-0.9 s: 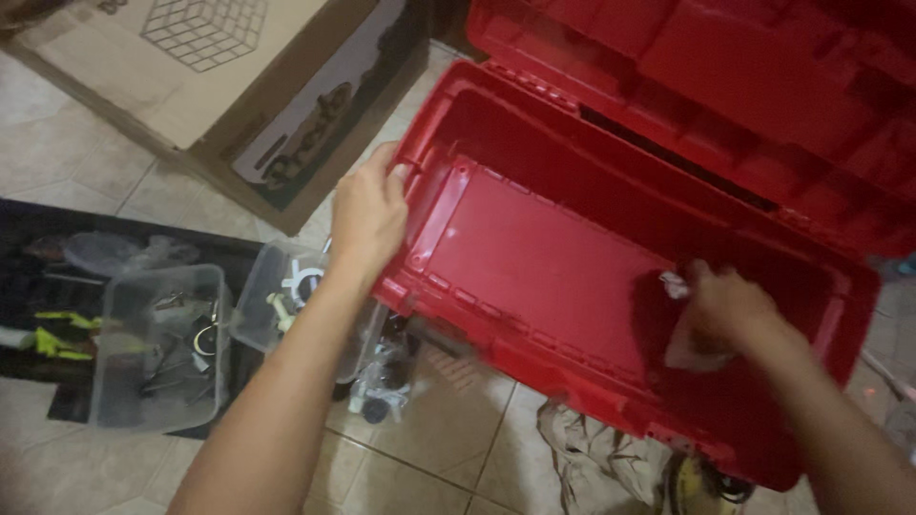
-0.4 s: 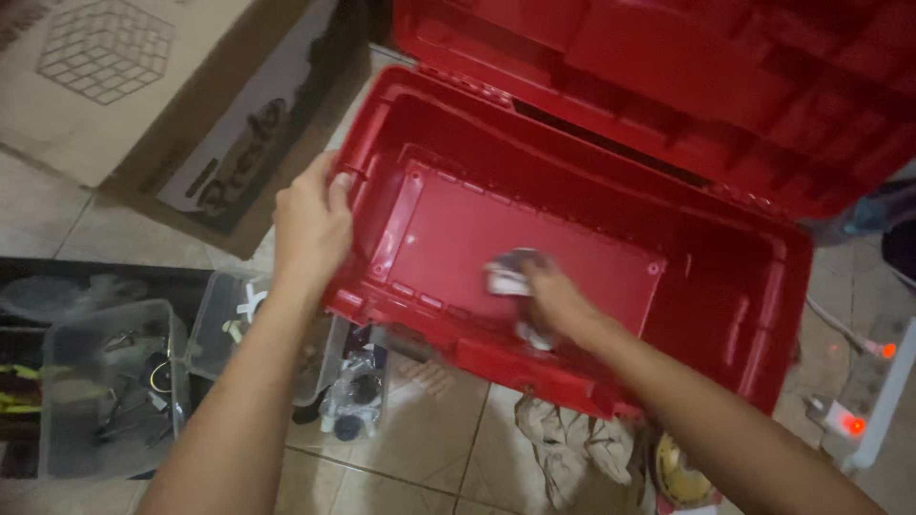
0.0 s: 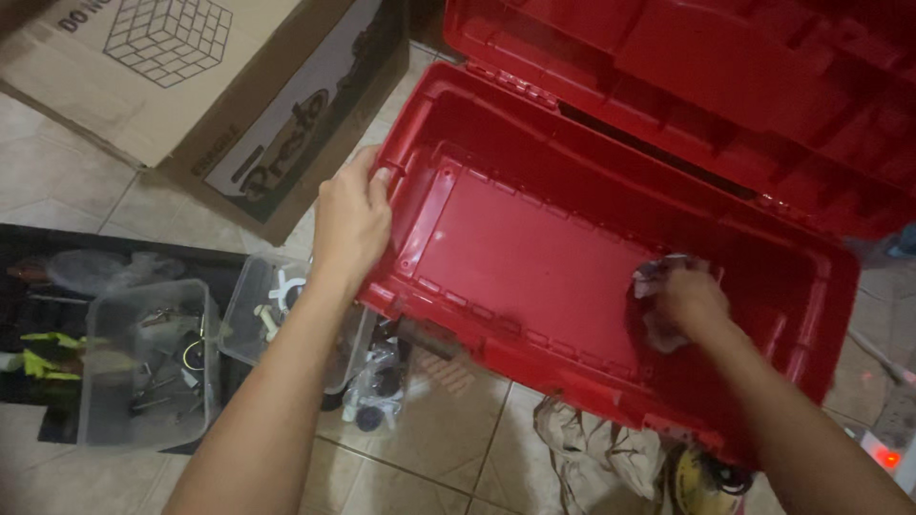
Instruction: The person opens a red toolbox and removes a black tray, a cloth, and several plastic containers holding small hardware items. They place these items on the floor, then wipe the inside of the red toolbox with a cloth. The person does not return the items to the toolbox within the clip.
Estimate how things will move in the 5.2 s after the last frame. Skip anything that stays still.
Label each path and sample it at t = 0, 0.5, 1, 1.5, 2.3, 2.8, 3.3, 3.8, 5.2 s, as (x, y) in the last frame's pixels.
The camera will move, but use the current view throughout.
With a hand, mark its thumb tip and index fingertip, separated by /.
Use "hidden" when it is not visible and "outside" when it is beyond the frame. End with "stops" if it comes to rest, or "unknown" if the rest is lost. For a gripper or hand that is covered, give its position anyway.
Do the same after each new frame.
small white and gray cloth: (658, 293) (512, 256) (484, 272) (540, 267) (574, 283) (552, 319) (654, 288) (565, 317) (624, 265)
red plastic toolbox: (618, 225) (638, 225) (635, 231) (633, 231) stops
right hand: (657, 306)/(664, 263) (522, 265)/(517, 232) (504, 303)/(481, 280) (553, 271)/(550, 249) (579, 275)/(592, 242) (561, 335)/(533, 307) (657, 282)/(651, 262) (573, 313)/(552, 288) (624, 264)/(638, 276)

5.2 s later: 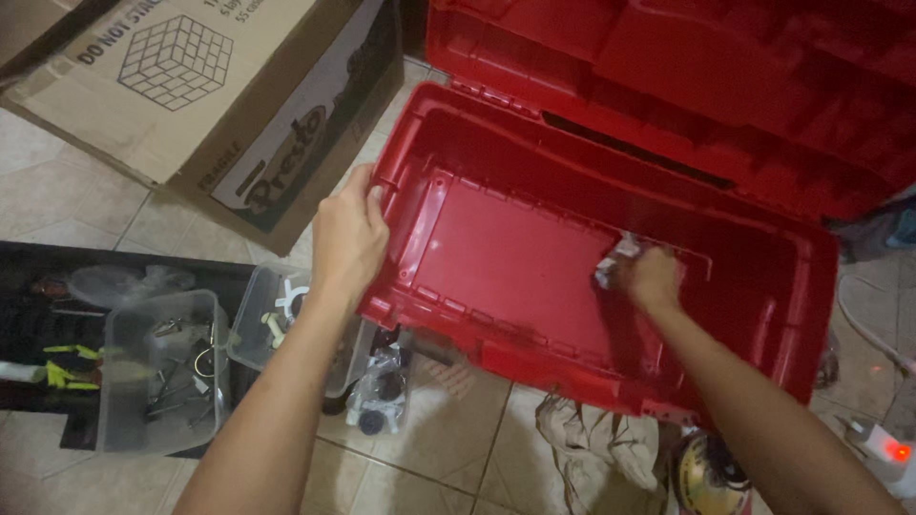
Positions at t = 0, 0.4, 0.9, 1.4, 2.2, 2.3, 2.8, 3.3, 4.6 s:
small white and gray cloth: (617, 262) (472, 276) (594, 256) (450, 266) (640, 279) (632, 290) (508, 316) (406, 276) (431, 288)
left hand: (375, 187)/(378, 165) (371, 185)/(374, 160) (378, 185)/(378, 163) (371, 184)/(373, 160) (365, 190)/(365, 163) (362, 192)/(363, 167) (364, 192)/(365, 168) (357, 188)/(358, 166) (373, 198)/(373, 181)
right hand: (617, 261)/(631, 272) (482, 274)/(463, 251) (598, 252)/(622, 246) (451, 280)/(436, 268) (640, 292)/(647, 257) (625, 309)/(635, 272) (506, 322)/(501, 307) (403, 286)/(392, 271) (445, 298)/(424, 296)

